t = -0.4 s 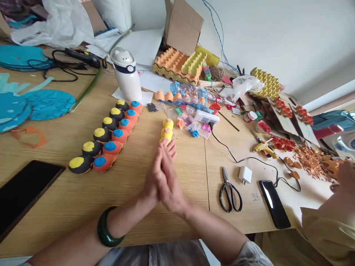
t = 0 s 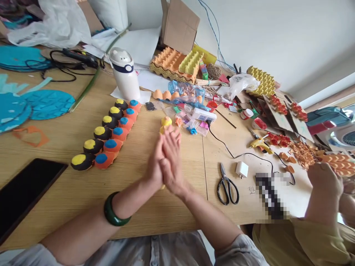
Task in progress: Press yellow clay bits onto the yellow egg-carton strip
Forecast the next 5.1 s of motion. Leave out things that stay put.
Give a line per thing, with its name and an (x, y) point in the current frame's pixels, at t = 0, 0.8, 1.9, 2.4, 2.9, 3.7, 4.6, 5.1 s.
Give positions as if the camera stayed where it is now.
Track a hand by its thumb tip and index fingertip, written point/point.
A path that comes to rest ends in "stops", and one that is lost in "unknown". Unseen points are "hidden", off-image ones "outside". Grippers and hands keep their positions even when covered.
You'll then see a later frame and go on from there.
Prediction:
yellow clay lump: hidden hidden (147, 158) (168, 156) (170, 156) (169, 158) stops
left hand: (162, 132)/(178, 124) (166, 138)/(178, 131) (151, 146)/(157, 144) (163, 152)/(169, 145) (167, 157)/(173, 154) (168, 160)/(173, 157) stops
right hand: (159, 158)/(162, 133) (146, 168)/(146, 143) (179, 153)/(175, 151) (167, 160)/(164, 159) (173, 153)/(171, 162) stops

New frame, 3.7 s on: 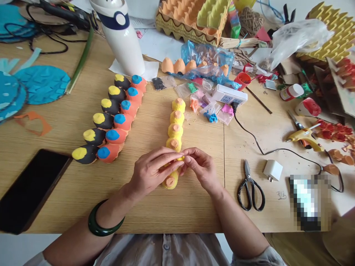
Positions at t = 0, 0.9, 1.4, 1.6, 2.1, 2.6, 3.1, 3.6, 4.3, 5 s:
yellow egg-carton strip: (174, 144) (174, 144) (174, 144) (174, 144) (174, 144) (174, 144) (174, 144) (174, 144) (174, 144) (174, 157)
yellow clay lump: (181, 158) (180, 160) (180, 159) (179, 158) (178, 160) (162, 140) (158, 139) (154, 142) (154, 144) (157, 149)
left hand: (180, 160)/(186, 157) (180, 161)/(186, 157) (180, 160)/(184, 157) (180, 160)/(185, 154) (179, 159)/(183, 159) (164, 142)/(166, 130) (163, 140)/(165, 130) (159, 147)/(164, 136) (159, 134)/(165, 129) (172, 140)/(173, 145)
right hand: (185, 156)/(182, 159) (185, 155)/(183, 162) (185, 156)/(183, 161) (183, 157)/(182, 160) (184, 158)/(182, 162) (191, 148)/(186, 150) (189, 150)/(187, 147) (190, 149)/(186, 150) (190, 147)/(188, 147) (193, 149)/(189, 149)

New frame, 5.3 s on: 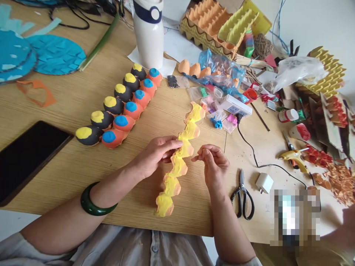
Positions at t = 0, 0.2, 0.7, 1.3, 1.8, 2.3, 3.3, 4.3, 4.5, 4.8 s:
yellow egg-carton strip: (179, 158) (184, 159) (182, 160) (185, 165) (183, 166) (182, 163) (177, 163) (181, 161) stops
yellow clay lump: (165, 146) (166, 148) hidden hidden (171, 155) hidden hidden hidden hidden hidden
left hand: (184, 142)/(180, 151) (187, 145)/(179, 155) (185, 146)/(176, 155) (190, 150)/(181, 162) (192, 153)/(183, 163) (188, 152)/(184, 158) (184, 145)/(183, 158) (187, 152)/(188, 155) (188, 154)/(191, 155) (187, 158)/(191, 155)
right hand: (205, 150)/(203, 148) (203, 151)/(201, 148) (200, 153)/(199, 149) (196, 159)/(195, 156) (193, 159)/(190, 156) (194, 162)/(192, 153) (182, 167)/(186, 157) (186, 165)/(190, 155) (187, 164)/(192, 155) (188, 163)/(193, 154)

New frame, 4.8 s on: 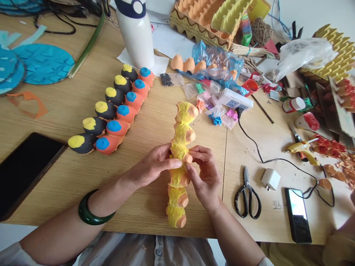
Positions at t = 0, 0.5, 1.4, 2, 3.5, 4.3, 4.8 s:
yellow egg-carton strip: (180, 163) (173, 166) (179, 164) (180, 163) (174, 166) (179, 167) (176, 166)
left hand: (183, 161)/(188, 157) (180, 153)/(173, 163) (178, 159)/(185, 159) (180, 152)/(183, 159) (179, 153)/(178, 162) (183, 156)/(185, 160) (181, 151)/(180, 157)
right hand: (186, 165)/(189, 155) (177, 172)/(181, 162) (186, 167)/(190, 157) (186, 166)/(190, 156) (180, 171)/(183, 161) (185, 167)/(191, 154) (183, 166)/(185, 157)

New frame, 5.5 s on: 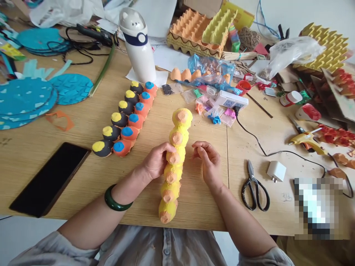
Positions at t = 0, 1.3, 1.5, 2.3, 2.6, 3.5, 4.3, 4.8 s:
yellow egg-carton strip: (174, 164) (180, 170) (182, 173) (181, 183) (186, 175) (182, 164) stops
yellow clay lump: hidden hidden hidden (175, 158) (173, 154) (164, 142) (193, 151) (194, 153)
left hand: (177, 149)/(178, 153) (190, 151)/(194, 157) (190, 149)/(192, 150) (184, 141)/(187, 153) (185, 144)/(187, 139) (164, 126)/(173, 128) (180, 143)/(192, 139) (181, 148)/(196, 145)
right hand: (198, 146)/(194, 146) (201, 148)/(196, 152) (200, 149)/(197, 154) (190, 153)/(191, 159) (196, 145)/(192, 152) (199, 145)/(193, 144) (194, 152)/(190, 150) (197, 154)/(189, 150)

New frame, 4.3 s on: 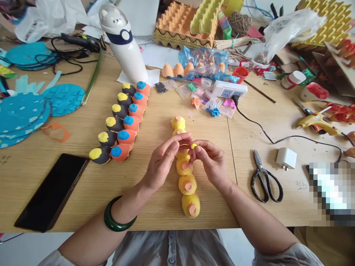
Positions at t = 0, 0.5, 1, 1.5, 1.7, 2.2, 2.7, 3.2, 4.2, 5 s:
yellow clay lump: (194, 146) (194, 149) (199, 143) (203, 141) (202, 142) (198, 144) (193, 146) (191, 148) (190, 150) (167, 134)
left hand: (177, 139)/(190, 134) (179, 145)/(196, 139) (156, 126)/(166, 127) (158, 127)/(166, 128) (163, 129)/(167, 128) (167, 130)/(169, 128) (189, 149)/(194, 140) (191, 150)/(192, 148) (191, 152)/(194, 146) (166, 133)/(168, 131)
right hand: (194, 147)/(190, 146) (196, 149)/(188, 146) (200, 140)/(194, 145) (198, 140)/(198, 141) (200, 138)/(197, 145) (198, 140)/(195, 141) (197, 144)/(190, 134) (194, 148)/(187, 138) (195, 144)/(194, 154) (203, 133)/(198, 142)

